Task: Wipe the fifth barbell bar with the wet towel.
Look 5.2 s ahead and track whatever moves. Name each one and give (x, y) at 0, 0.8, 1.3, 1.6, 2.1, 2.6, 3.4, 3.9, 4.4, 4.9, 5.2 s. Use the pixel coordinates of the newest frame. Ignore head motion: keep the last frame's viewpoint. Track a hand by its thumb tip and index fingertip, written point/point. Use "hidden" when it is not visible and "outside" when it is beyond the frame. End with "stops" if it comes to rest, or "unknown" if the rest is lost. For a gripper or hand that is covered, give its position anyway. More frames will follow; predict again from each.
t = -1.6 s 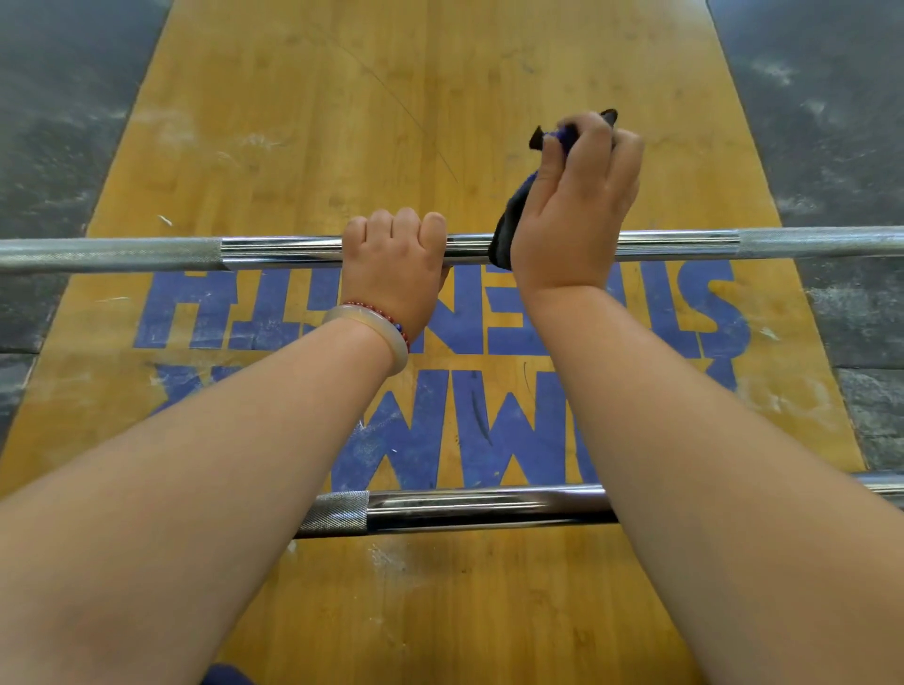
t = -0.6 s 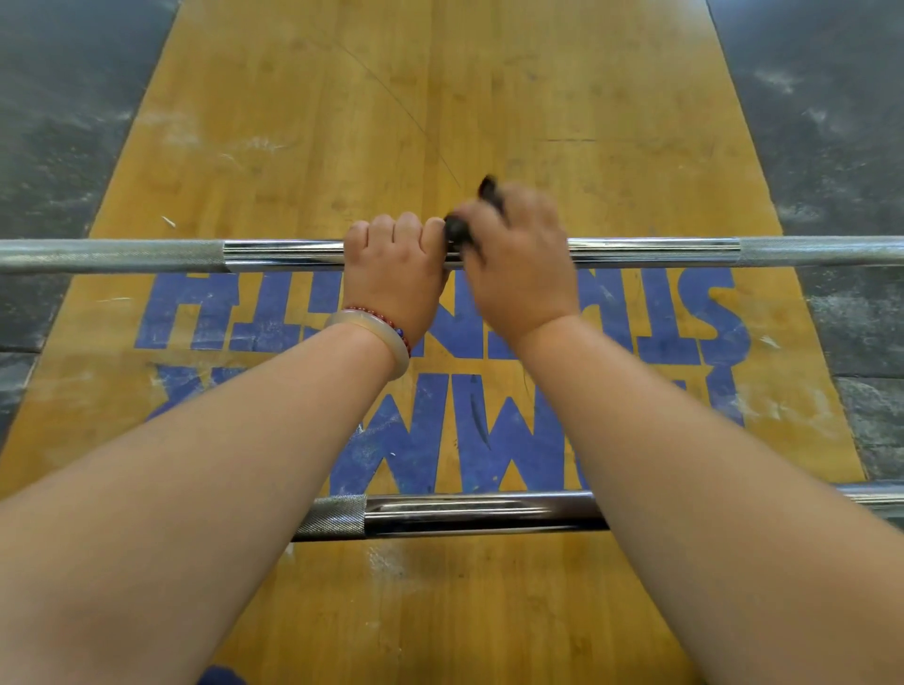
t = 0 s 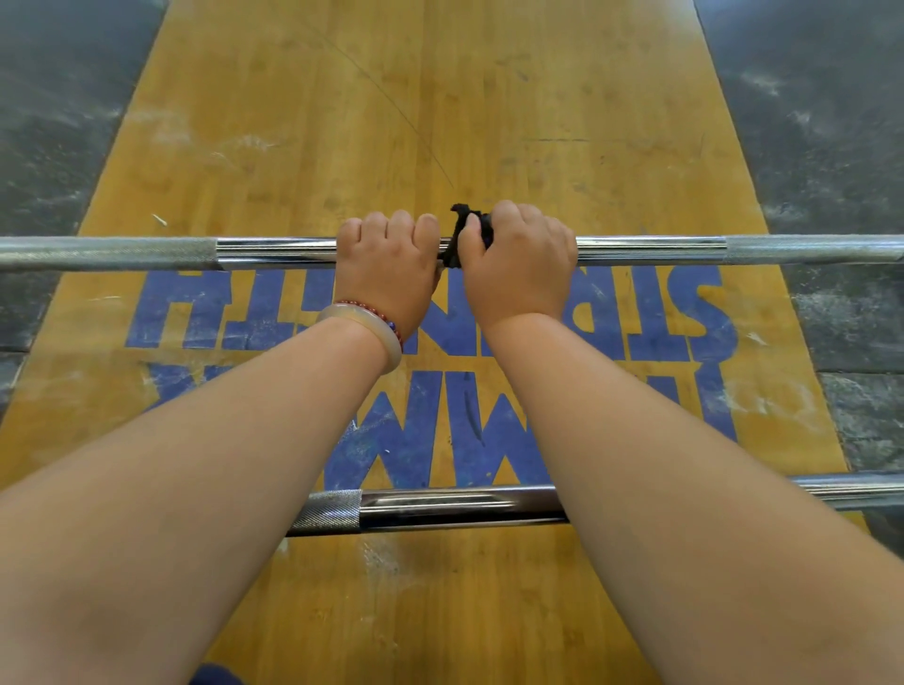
dark blue towel with black edging: (475, 230) (480, 234) (443, 234) (452, 236) (452, 239) (452, 238) (517, 243) (466, 248) (455, 248) (472, 246) (404, 262)
left hand: (418, 255)/(412, 241) (408, 251)/(415, 225) (387, 270)/(393, 214) (382, 255)/(392, 215) (378, 262)/(388, 221) (382, 256)/(390, 216) (366, 262)/(382, 210) (377, 257)/(387, 203) (348, 242)/(339, 228) (349, 252)/(349, 222) (344, 270)/(355, 223)
right hand: (477, 216)/(489, 244) (468, 259)/(463, 243) (444, 262)/(433, 203) (452, 265)/(441, 207) (456, 268)/(440, 203) (461, 269)/(441, 199) (502, 282)/(510, 206) (464, 288)/(449, 209) (461, 289)/(439, 206) (471, 288)/(462, 205) (421, 303)/(387, 220)

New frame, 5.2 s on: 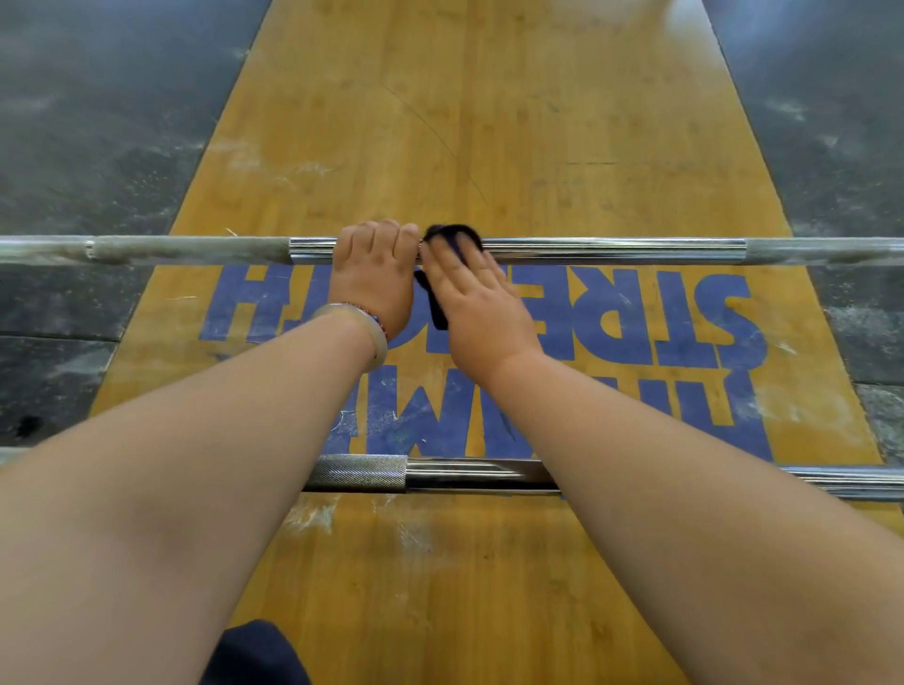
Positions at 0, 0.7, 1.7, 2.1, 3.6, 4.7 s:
dark blue towel with black edging: (448, 261) (453, 258) (436, 252) (455, 248) (459, 237) (475, 246)
left hand: (393, 271)/(405, 230) (400, 242)/(398, 246) (405, 251)/(399, 252) (400, 251)/(397, 248) (404, 247)/(401, 244) (382, 250)/(383, 240)
right hand: (460, 299)/(435, 224) (453, 302)/(436, 223) (444, 299)/(424, 230) (458, 291)/(443, 227) (443, 282)/(451, 203) (449, 288)/(467, 213)

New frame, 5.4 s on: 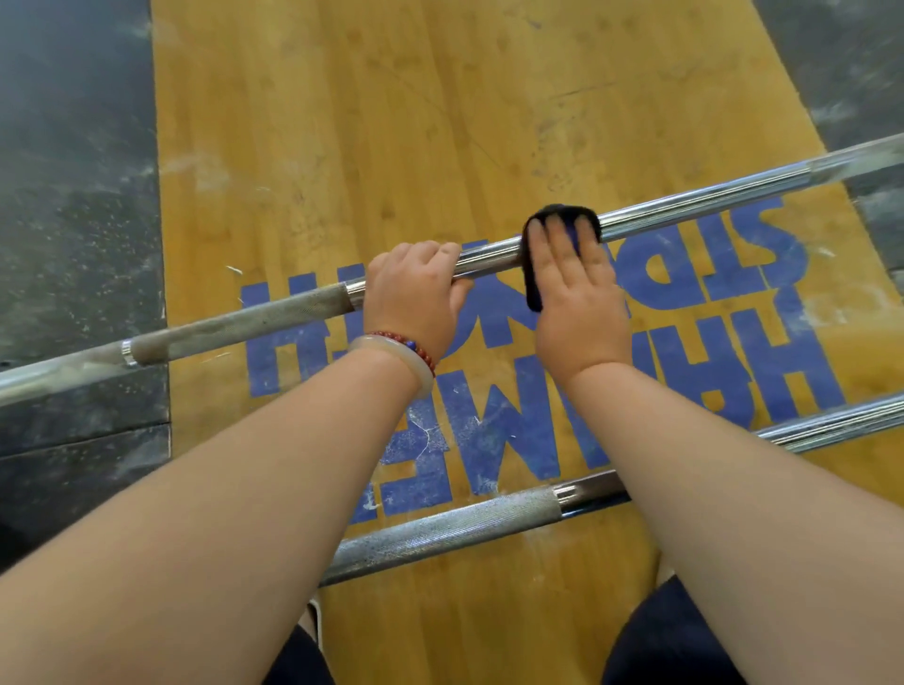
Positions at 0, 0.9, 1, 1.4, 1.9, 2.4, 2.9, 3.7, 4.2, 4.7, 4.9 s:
dark blue towel with black edging: (559, 244) (571, 228) (560, 234) (560, 232) (551, 230) (546, 236) (493, 254) (433, 270) (387, 270) (376, 289) (430, 260)
left hand: (460, 282)/(447, 264) (441, 283)/(427, 255) (441, 277)/(433, 260) (438, 286)/(432, 264) (445, 275)/(422, 251) (426, 284)/(416, 273) (375, 286)/(373, 252) (358, 318)/(340, 261) (323, 289)/(327, 239) (322, 296)/(332, 287) (331, 295)/(330, 295)
right hand: (556, 292)/(539, 222) (557, 271)/(549, 209) (542, 271)/(532, 214) (548, 279)/(534, 213) (542, 270)/(529, 210) (533, 282)/(530, 207) (472, 287)/(478, 217) (415, 316)/(412, 234) (369, 310)/(365, 234) (377, 328)/(355, 250) (414, 303)/(409, 229)

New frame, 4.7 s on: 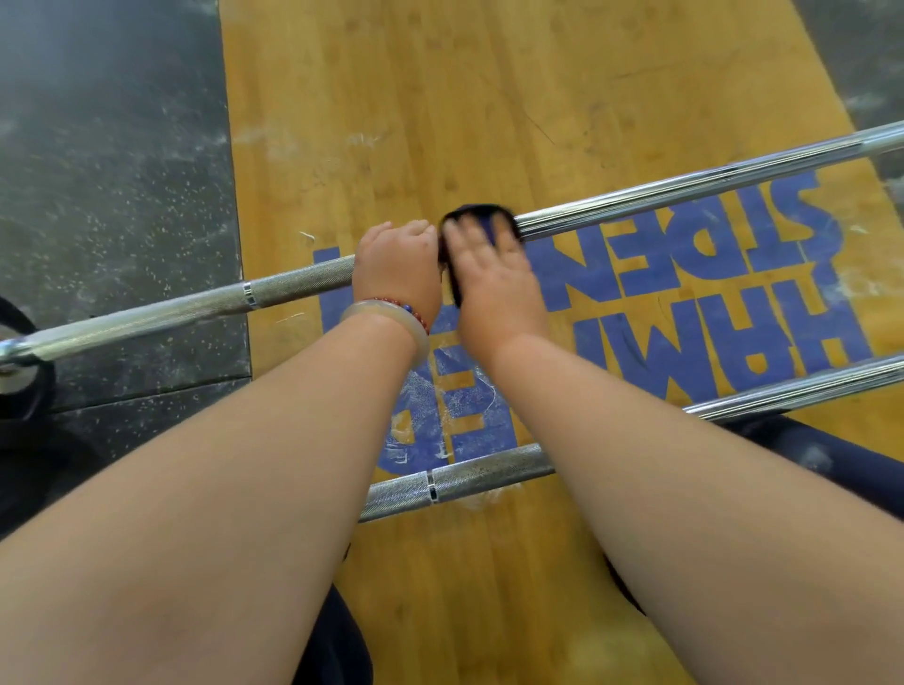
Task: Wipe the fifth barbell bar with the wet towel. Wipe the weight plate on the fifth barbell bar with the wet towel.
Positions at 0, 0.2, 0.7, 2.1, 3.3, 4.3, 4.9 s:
dark blue towel with black edging: (477, 240) (524, 216) (565, 214) (479, 241) (406, 413) (178, 453) (104, 485)
left hand: (425, 247)/(430, 241) (434, 246)/(431, 247) (409, 282)/(427, 252) (418, 272)/(421, 271) (338, 449)/(326, 356) (130, 465)/(103, 387) (28, 523)/outside
right hand: (475, 277)/(462, 203) (508, 255)/(506, 187) (540, 246)/(557, 182) (472, 281)/(445, 214) (413, 467)/(368, 367) (191, 512)/(121, 420) (125, 544)/(38, 459)

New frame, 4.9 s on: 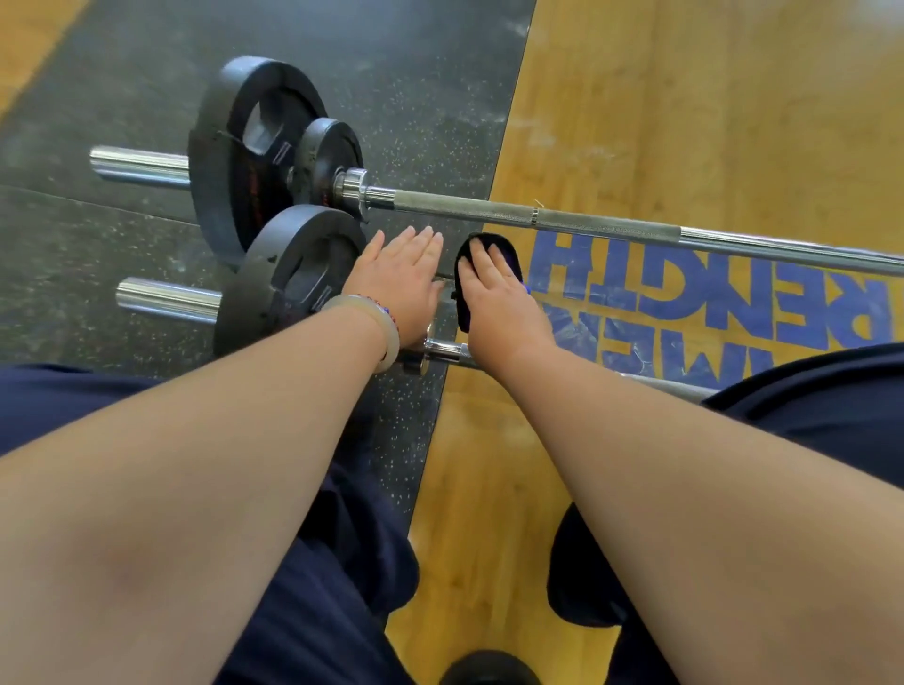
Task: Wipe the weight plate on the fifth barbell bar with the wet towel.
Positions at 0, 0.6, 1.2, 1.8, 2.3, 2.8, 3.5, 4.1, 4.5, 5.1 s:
dark blue towel with black edging: (486, 270) (440, 230) (375, 177) (367, 180) (365, 181) (371, 179) (372, 186) (378, 187) (372, 172) (366, 183)
left hand: (438, 274)/(435, 223) (382, 253)/(377, 204) (325, 160)/(331, 131) (330, 151)/(324, 106) (332, 155)/(326, 107) (333, 154)/(329, 106) (328, 159)/(326, 108) (327, 159)/(328, 105) (320, 159)/(325, 108) (324, 146)/(327, 107)
right hand: (475, 308)/(464, 241) (435, 275)/(415, 200) (374, 214)/(353, 152) (370, 221)/(337, 164) (369, 222)/(341, 162) (377, 219)/(351, 155) (376, 228)/(349, 164) (376, 223)/(353, 162) (367, 204)/(351, 145) (370, 221)/(341, 164)

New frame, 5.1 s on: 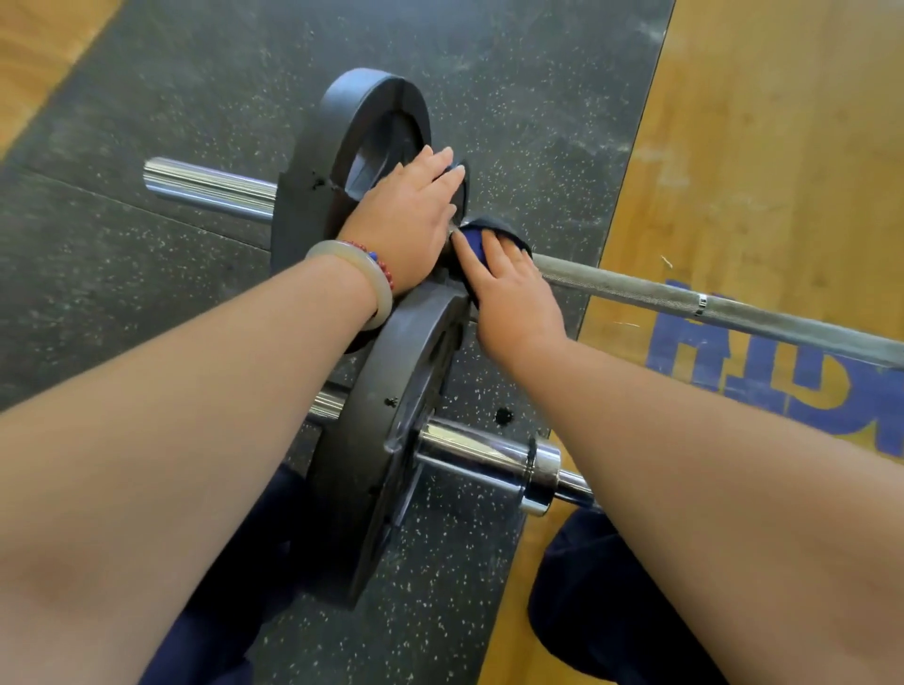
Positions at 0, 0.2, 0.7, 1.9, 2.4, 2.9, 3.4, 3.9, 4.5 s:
dark blue towel with black edging: (489, 247) (484, 230) (488, 261) (515, 243) (498, 241) (480, 253) (480, 247) (506, 248) (510, 259)
right hand: (486, 295)/(461, 220) (478, 273)/(455, 200) (496, 307)/(460, 240) (502, 273)/(499, 210) (492, 287)/(480, 209) (489, 298)/(449, 235) (484, 288)/(449, 225) (503, 286)/(495, 216) (510, 302)/(487, 238)

